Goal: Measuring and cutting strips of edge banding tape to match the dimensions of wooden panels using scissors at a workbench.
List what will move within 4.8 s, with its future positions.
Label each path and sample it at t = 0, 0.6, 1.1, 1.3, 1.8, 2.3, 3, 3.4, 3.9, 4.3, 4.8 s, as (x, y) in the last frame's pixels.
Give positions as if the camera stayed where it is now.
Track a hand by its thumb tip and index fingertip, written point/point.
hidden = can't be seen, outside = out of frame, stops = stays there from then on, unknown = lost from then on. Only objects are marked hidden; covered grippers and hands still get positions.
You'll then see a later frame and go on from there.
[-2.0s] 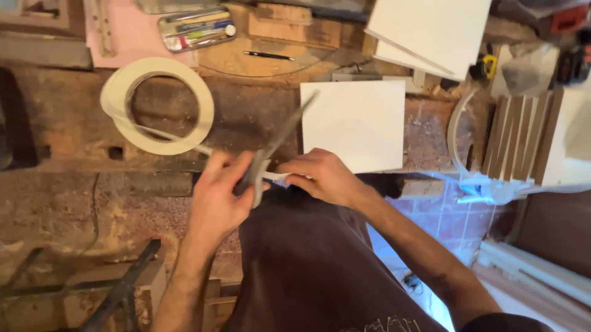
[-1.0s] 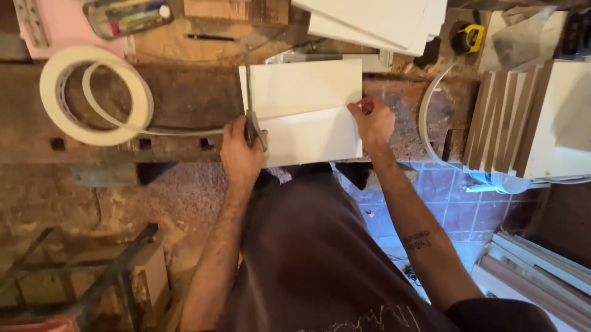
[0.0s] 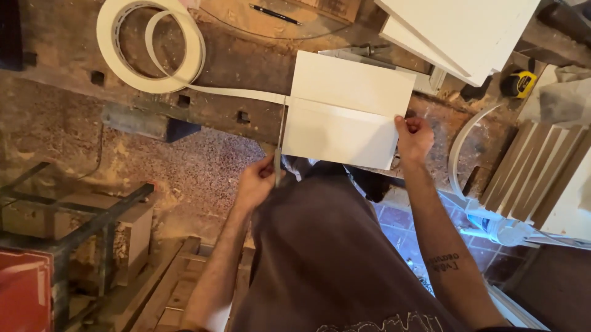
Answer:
grey-handled scissors: (280, 146) (276, 154) (279, 146) (279, 145) (279, 146) (274, 145) (214, 176) (202, 174) (285, 166) (340, 149) (322, 148)
cut white edge banding strip: hidden hidden hidden hidden (359, 117) (453, 147) hidden hidden hidden hidden hidden
left hand: (288, 173)/(278, 157) (282, 184)/(271, 168) (286, 169)/(276, 153) (287, 169)/(278, 153) (286, 172)/(280, 157) (280, 173)/(269, 155) (227, 192)/(209, 175) (222, 201)/(201, 181) (283, 196)/(275, 169) (334, 175)/(329, 151) (327, 173)/(314, 156)
right hand: (399, 118)/(407, 122) (399, 119)/(407, 123) (399, 119)/(407, 124) (399, 119)/(407, 124) (414, 126)/(419, 131) (450, 199)/(455, 203) (261, 127)/(258, 106) (323, 116)/(320, 110) (400, 124)/(405, 118) (396, 118)/(406, 109) (398, 119)/(409, 111)

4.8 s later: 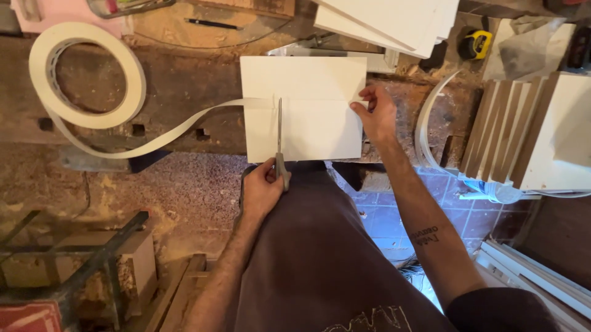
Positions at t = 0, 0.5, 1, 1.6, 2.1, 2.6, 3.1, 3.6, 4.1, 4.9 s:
grey-handled scissors: (280, 150) (259, 152) (257, 152) (234, 159) (237, 155) (237, 149) (242, 151) (244, 146) (209, 173) (191, 191)
roll of white edge banding tape: (88, 76) (88, 76) (88, 76) (88, 76) (88, 76) (88, 76) (88, 76) (88, 76) (88, 76) (65, 90)
cut white edge banding strip: hidden hidden hidden hidden hidden hidden (303, 114) (420, 100) hidden hidden
left hand: (288, 175)/(274, 160) (273, 176)/(258, 164) (272, 177)/(256, 165) (248, 186)/(238, 174) (249, 179)/(241, 169) (247, 174)/(241, 162) (253, 178)/(240, 163) (261, 176)/(244, 161) (232, 195)/(216, 184) (212, 217)/(195, 202)
right hand: (353, 105)/(362, 95) (354, 109)/(367, 96) (278, 131)/(273, 105) (279, 132)/(270, 107) (273, 135)/(255, 108) (266, 138)/(249, 107) (293, 121)/(288, 102) (410, 126)/(419, 125) (308, 111)/(314, 100) (302, 133)/(300, 126)

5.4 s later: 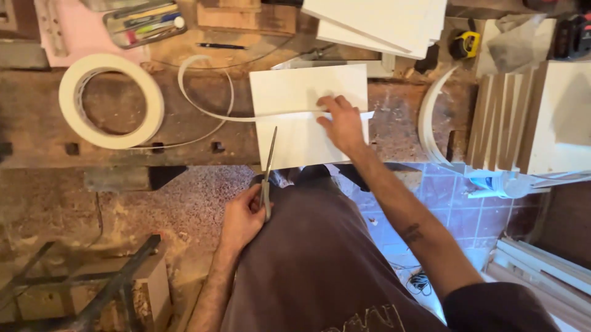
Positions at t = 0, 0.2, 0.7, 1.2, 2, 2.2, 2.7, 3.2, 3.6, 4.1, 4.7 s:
grey-handled scissors: (267, 177) (282, 166) (279, 166) (276, 166) (265, 167) (257, 173) (255, 162) (250, 160) (255, 164) (255, 162) (213, 206)
cut white edge banding strip: hidden hidden hidden hidden hidden hidden hidden (307, 115) (349, 135) (421, 104) hidden
left hand: (273, 206)/(263, 186) (290, 193)/(277, 177) (290, 192)/(276, 181) (288, 192)/(274, 182) (280, 190)/(266, 179) (271, 196)/(258, 188) (269, 182)/(257, 172) (265, 184)/(253, 174) (270, 190)/(255, 179) (269, 187)/(254, 176) (237, 224)/(218, 214)
right hand: (319, 119)/(319, 103) (317, 121)/(315, 110) (316, 121)/(307, 117) (295, 140)/(284, 123) (277, 146)/(270, 123) (277, 147)/(269, 122) (277, 144)/(268, 121) (285, 139)/(273, 119) (337, 140)/(345, 126) (414, 122)/(424, 120) (211, 130)/(200, 124)

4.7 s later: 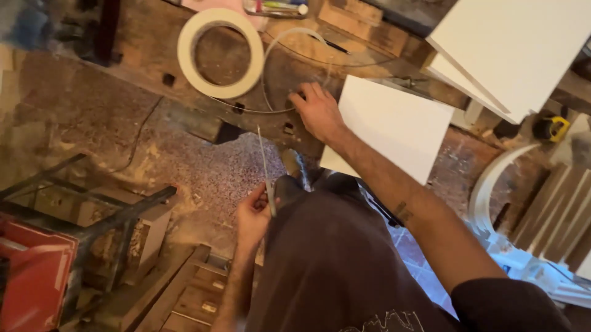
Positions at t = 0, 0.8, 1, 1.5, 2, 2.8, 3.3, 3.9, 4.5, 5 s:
grey-handled scissors: (267, 175) (289, 123) (258, 90) (278, 77) (327, 158) (338, 160) (325, 162) (323, 152) (324, 153) (328, 159)
cut white edge banding strip: hidden hidden hidden hidden hidden hidden hidden hidden (391, 130) (408, 153)
left hand: (282, 200)/(266, 184) (303, 152)/(291, 130) (280, 121)/(267, 107) (286, 102)/(273, 92) (339, 176)/(327, 159) (344, 183)/(333, 169) (331, 188)/(320, 173) (326, 175)/(322, 168) (326, 175)/(322, 170) (330, 186)/(322, 173)
right hand: (298, 107)/(293, 97) (321, 146)/(326, 140) (383, 145)/(388, 138) (423, 144)/(447, 145) (422, 142)/(460, 146) (410, 140)/(451, 132) (356, 148)/(363, 122) (354, 147)/(356, 120) (360, 143)/(361, 118) (400, 159)/(411, 153)

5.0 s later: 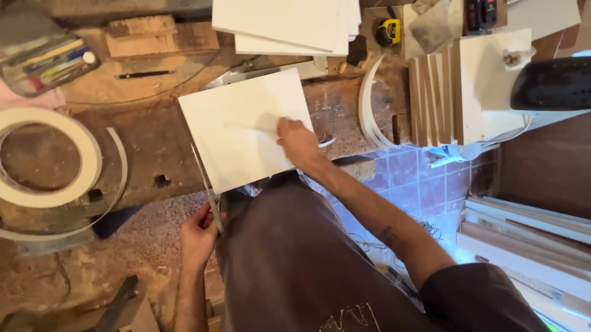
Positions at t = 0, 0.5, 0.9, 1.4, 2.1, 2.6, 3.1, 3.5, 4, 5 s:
grey-handled scissors: (209, 191) (212, 184) (180, 238) (176, 249) (230, 194) (233, 181) (229, 182) (225, 184) (225, 187) (201, 189)
cut white edge banding strip: (280, 135) (363, 98) hidden hidden hidden hidden hidden hidden hidden hidden
left hand: (225, 215)/(214, 205) (232, 209)/(216, 196) (207, 251)/(188, 244) (204, 265)/(182, 255) (242, 223)/(228, 206) (248, 204)/(235, 192) (246, 205)/(231, 194) (241, 206)/(228, 194) (240, 207)/(230, 197) (217, 210)/(212, 204)
right hand: (277, 143)/(282, 133) (356, 111)/(368, 106) (185, 173)/(172, 163) (168, 176)/(162, 173) (287, 123)/(311, 92) (276, 117)/(316, 88) (299, 116)/(313, 110) (294, 119)/(313, 106) (237, 154)/(211, 143) (234, 150)/(204, 147)

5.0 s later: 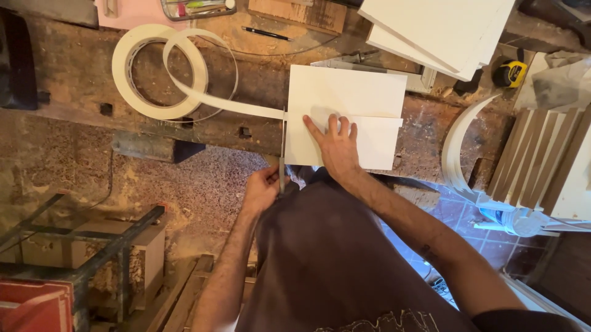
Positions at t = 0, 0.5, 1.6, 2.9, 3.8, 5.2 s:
grey-handled scissors: (282, 155) (282, 172) (249, 187) (311, 164) (303, 163) (282, 158)
cut white edge banding strip: (344, 120) (399, 113) hidden hidden hidden hidden
left hand: (290, 179)/(285, 172) (287, 198)/(285, 182) (263, 213)/(250, 196) (321, 191)/(307, 178) (312, 189)/(301, 176) (291, 185)/(283, 171)
right hand: (327, 132)/(305, 118) (392, 139)/(398, 137) (311, 132)/(309, 126) (396, 125)/(406, 123) (328, 143)/(312, 125) (314, 139)/(288, 122)

